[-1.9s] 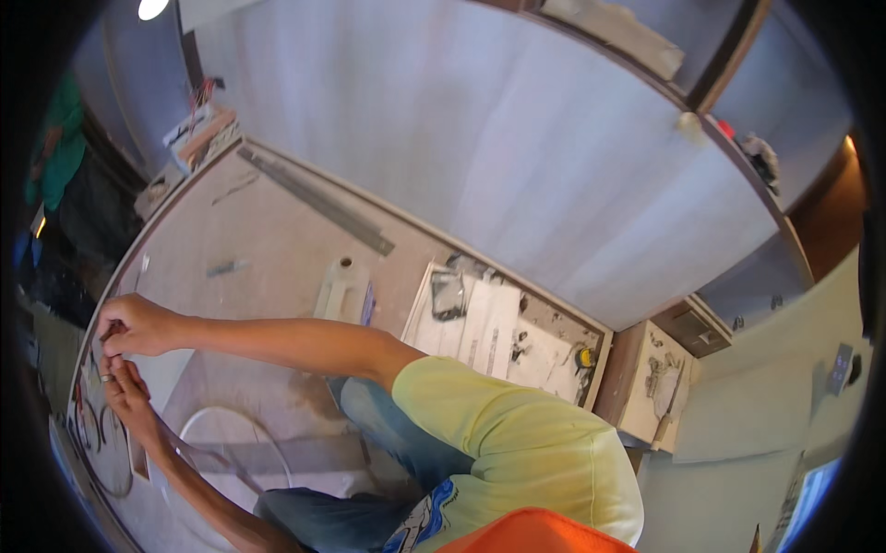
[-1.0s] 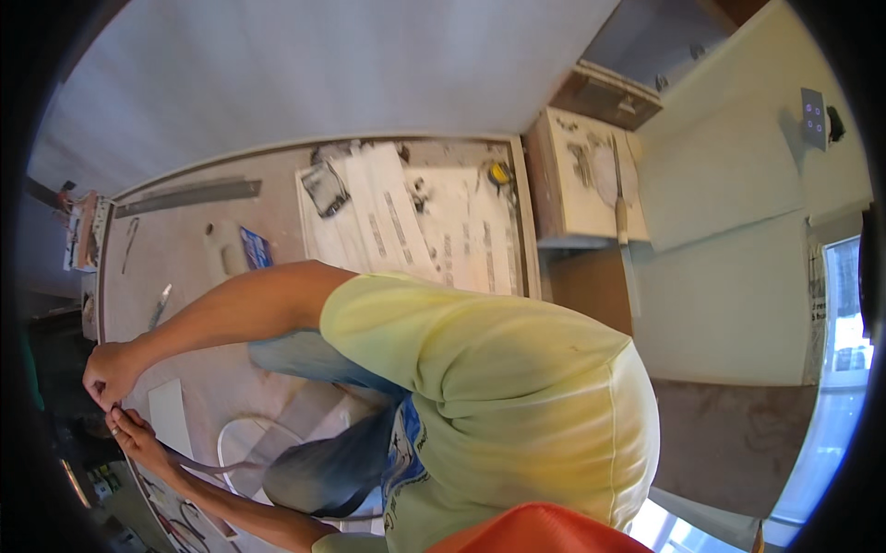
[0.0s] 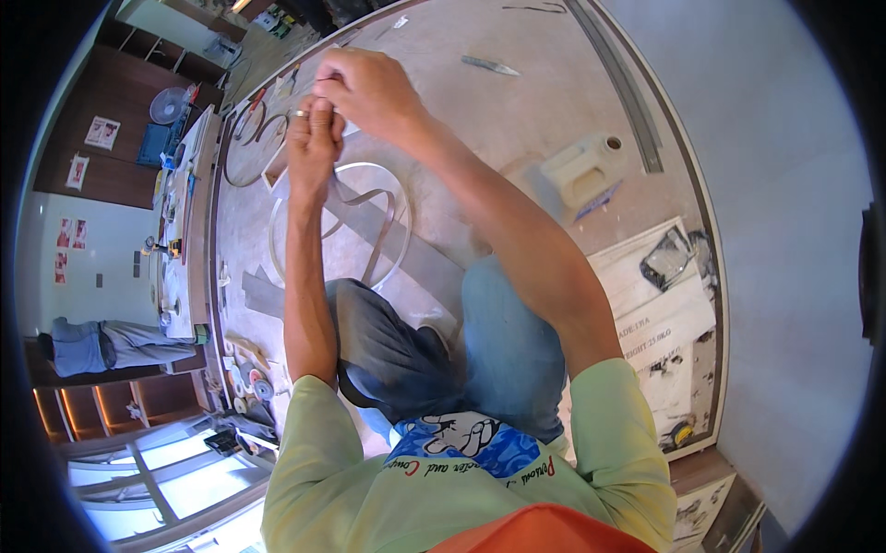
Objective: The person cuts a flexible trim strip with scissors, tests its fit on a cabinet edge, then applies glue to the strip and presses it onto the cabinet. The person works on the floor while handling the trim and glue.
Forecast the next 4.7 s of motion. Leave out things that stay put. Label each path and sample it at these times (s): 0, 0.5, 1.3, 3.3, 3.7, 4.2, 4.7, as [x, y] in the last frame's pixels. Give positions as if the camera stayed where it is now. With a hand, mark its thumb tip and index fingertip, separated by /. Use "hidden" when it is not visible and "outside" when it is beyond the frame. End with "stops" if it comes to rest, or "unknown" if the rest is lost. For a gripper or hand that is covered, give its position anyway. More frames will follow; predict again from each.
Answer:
dark brown flexible trim strip: [385, 221] [277, 247] [346, 198] [163, 459] [170, 404] [146, 315] [175, 304]
left hand: [322, 101]/[338, 110] [357, 108]/[370, 115] [321, 125]/[343, 121] [143, 463]/[177, 463] [156, 410]/[186, 418] [133, 323]/[160, 335] [162, 309]/[188, 313]
right hand: [320, 84]/[328, 80] [359, 94]/[364, 93] [435, 157]/[462, 148] outside [620, 541]/[624, 521] [624, 484]/[616, 462] [583, 452]/[596, 427]

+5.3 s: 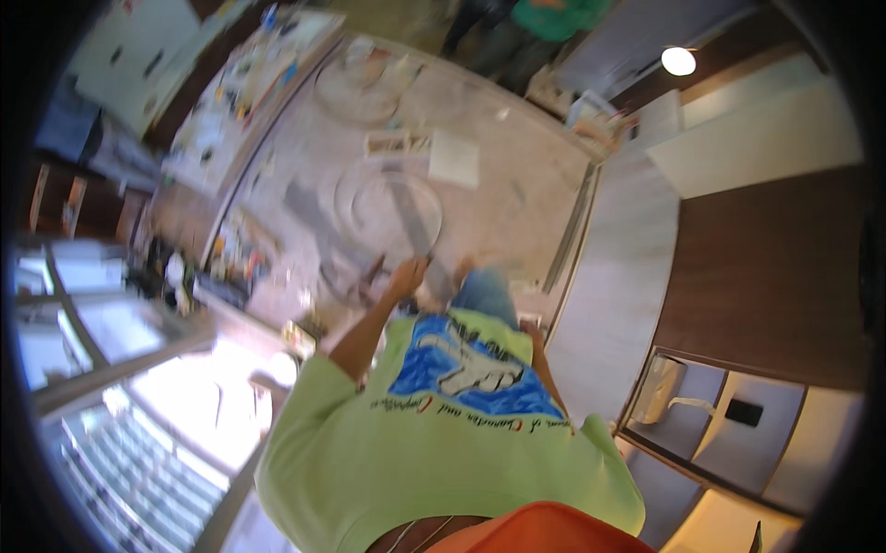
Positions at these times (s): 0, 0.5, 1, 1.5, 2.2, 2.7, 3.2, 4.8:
dark brown flexible trim strip: [425, 261] [445, 247] [460, 193] [470, 184] [492, 128] [528, 123] [514, 107] [541, 89]
left hand: [423, 262]/[426, 260] [447, 248]/[444, 251] [461, 191]/[457, 199] [471, 184]/[469, 194] [495, 125]/[493, 135] [531, 121]/[528, 129] [516, 106]/[516, 114] [540, 87]/[544, 92]
right hand: [517, 330]/[518, 330] [536, 298]/[529, 301] [590, 251]/[587, 251] [551, 213]/[546, 214] [572, 154]/[569, 154] [590, 117]/[587, 117] [583, 111]/[581, 117] outside

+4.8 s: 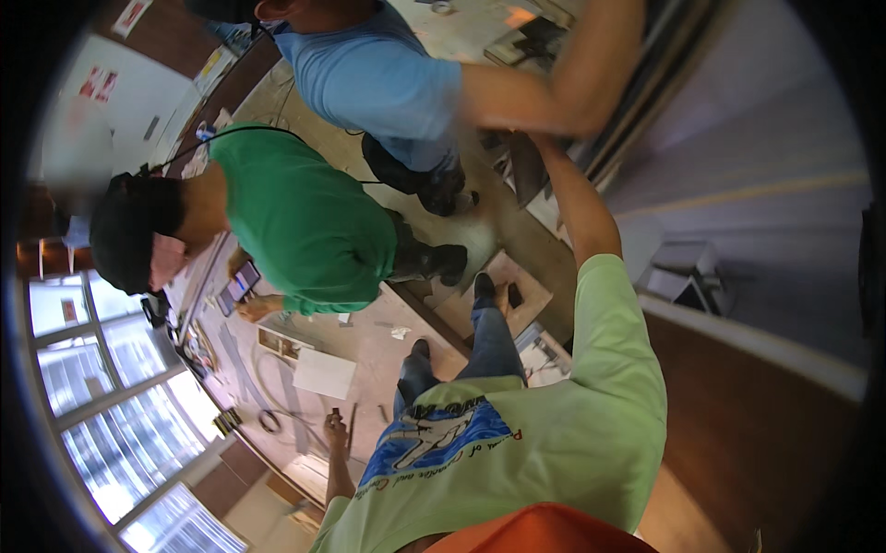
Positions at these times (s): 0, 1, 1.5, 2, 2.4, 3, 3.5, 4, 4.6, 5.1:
dark brown flexible trim strip: [336, 415] [357, 412] [310, 450] [278, 510] [254, 520] [242, 524] [248, 541] stops
black-handled scissors: hidden hidden [503, 191] [363, 360] [330, 378] [286, 437] [257, 478] [250, 527] stops
left hand: [335, 414]/[341, 418] [356, 414]/[361, 416] [311, 453]/[318, 448] [274, 509]/[275, 501] [256, 523]/[255, 514] [245, 526]/[244, 518] [251, 544]/[251, 537] stops
right hand: [516, 105]/[521, 94] [559, 78]/[560, 69] [486, 187]/[494, 180] [357, 362]/[355, 346] [337, 389]/[335, 379] [322, 401]/[327, 400] [262, 484]/[264, 477] [256, 531]/[258, 526] stops

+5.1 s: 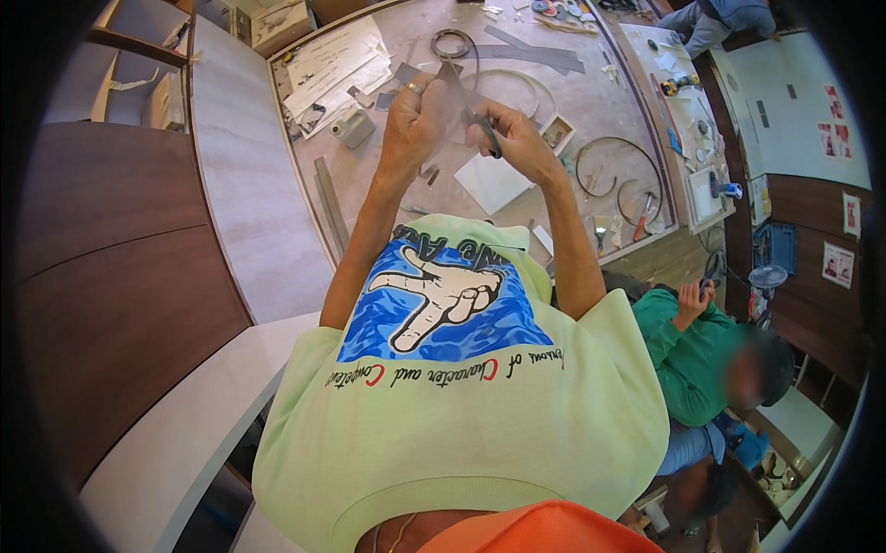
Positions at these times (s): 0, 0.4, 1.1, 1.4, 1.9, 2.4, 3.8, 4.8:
dark brown flexible trim strip: [447, 75] [447, 74] [450, 80] [449, 83] [450, 93] [452, 95] [441, 89] [441, 94]
black-handled scissors: [475, 118] [475, 118] [474, 120] [473, 126] [472, 136] [473, 139] [468, 138] [461, 134]
left hand: [439, 82]/[456, 95] [440, 83]/[454, 97] [443, 86]/[458, 102] [442, 91]/[457, 107] [445, 105]/[457, 120] [446, 112]/[459, 123] [441, 109]/[453, 127] [437, 113]/[448, 130]
right hand: [463, 134]/[469, 133] [460, 133]/[468, 132] [464, 139]/[470, 140] [461, 145]/[468, 145] [460, 154]/[467, 153] [460, 159]/[469, 161] [453, 157]/[463, 157] [450, 148]/[459, 155]

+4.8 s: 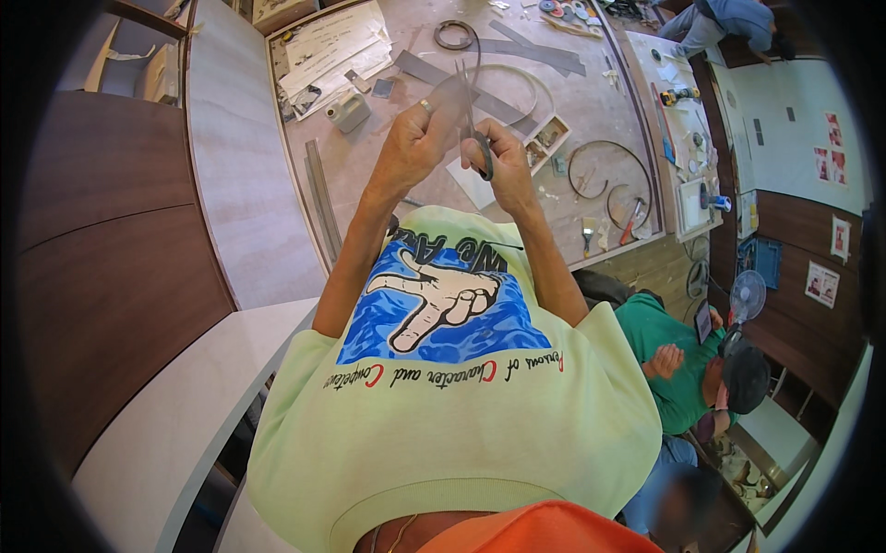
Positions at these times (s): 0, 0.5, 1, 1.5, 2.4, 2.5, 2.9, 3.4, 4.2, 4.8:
dark brown flexible trim strip: [458, 86] [446, 89] [448, 165] [455, 156] [475, 115] [461, 93] [368, 59] [374, 78] [495, 35] outside
black-handled scissors: [472, 129] [496, 116] [501, 207] [501, 240] [540, 155] [548, 117] [422, 95] [349, 97] [459, 82] outside
left hand: [452, 105]/[461, 123] [438, 95]/[449, 112] [434, 98]/[443, 113] [418, 83]/[426, 93] [422, 29]/[437, 38] outside/[419, 10] outside outside outside outside
right hand: [460, 141]/[467, 149] [481, 132]/[482, 130] [490, 208]/[501, 218] [494, 237]/[500, 248] [535, 164]/[538, 153] [540, 140]/[543, 129] [394, 116]/[422, 83] [350, 111]/[328, 104] [451, 102]/[434, 102] outside

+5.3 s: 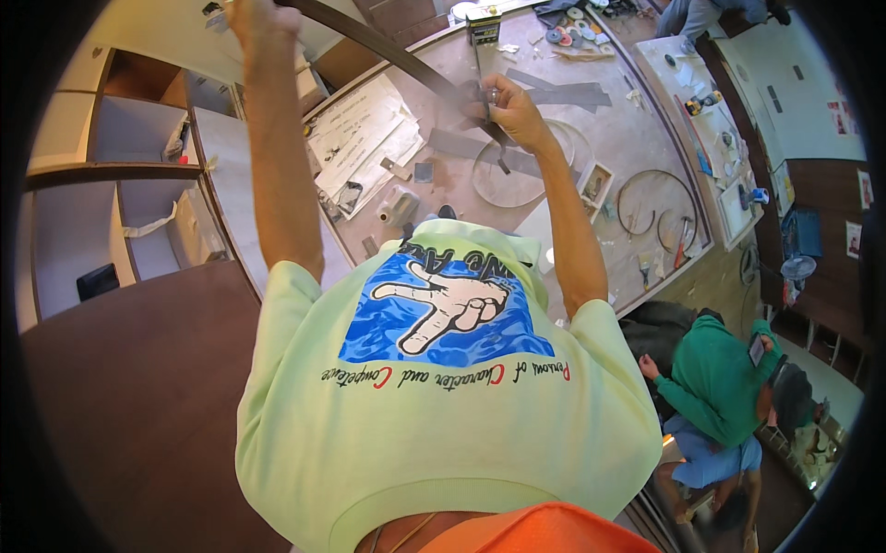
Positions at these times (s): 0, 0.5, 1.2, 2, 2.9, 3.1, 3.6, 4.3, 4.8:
dark brown flexible trim strip: [408, 64] [354, 42] [350, 57] [354, 44] [441, 42] [458, 40] [498, 18] [424, 25] [425, 31]
black-handled scissors: [485, 94] [467, 79] [466, 66] [454, 12] [473, 13] [468, 21] [492, 2] [471, 14] [462, 5]
left hand: outside outside/[167, 1] [101, 67]/[96, 74] [100, 147]/[99, 143] [324, 163]/[331, 168] [413, 57]/[416, 54] [488, 13]/[479, 29] [371, 29]/[357, 46] [370, 52]/[359, 71]
right hand: [471, 107]/[473, 97] [460, 96]/[466, 84] [464, 77]/[464, 71] [456, 23]/[459, 18] [479, 23]/[480, 17] [475, 29]/[475, 24] [504, 16]/[504, 16] [476, 21]/[472, 20] [470, 12]/[466, 11]

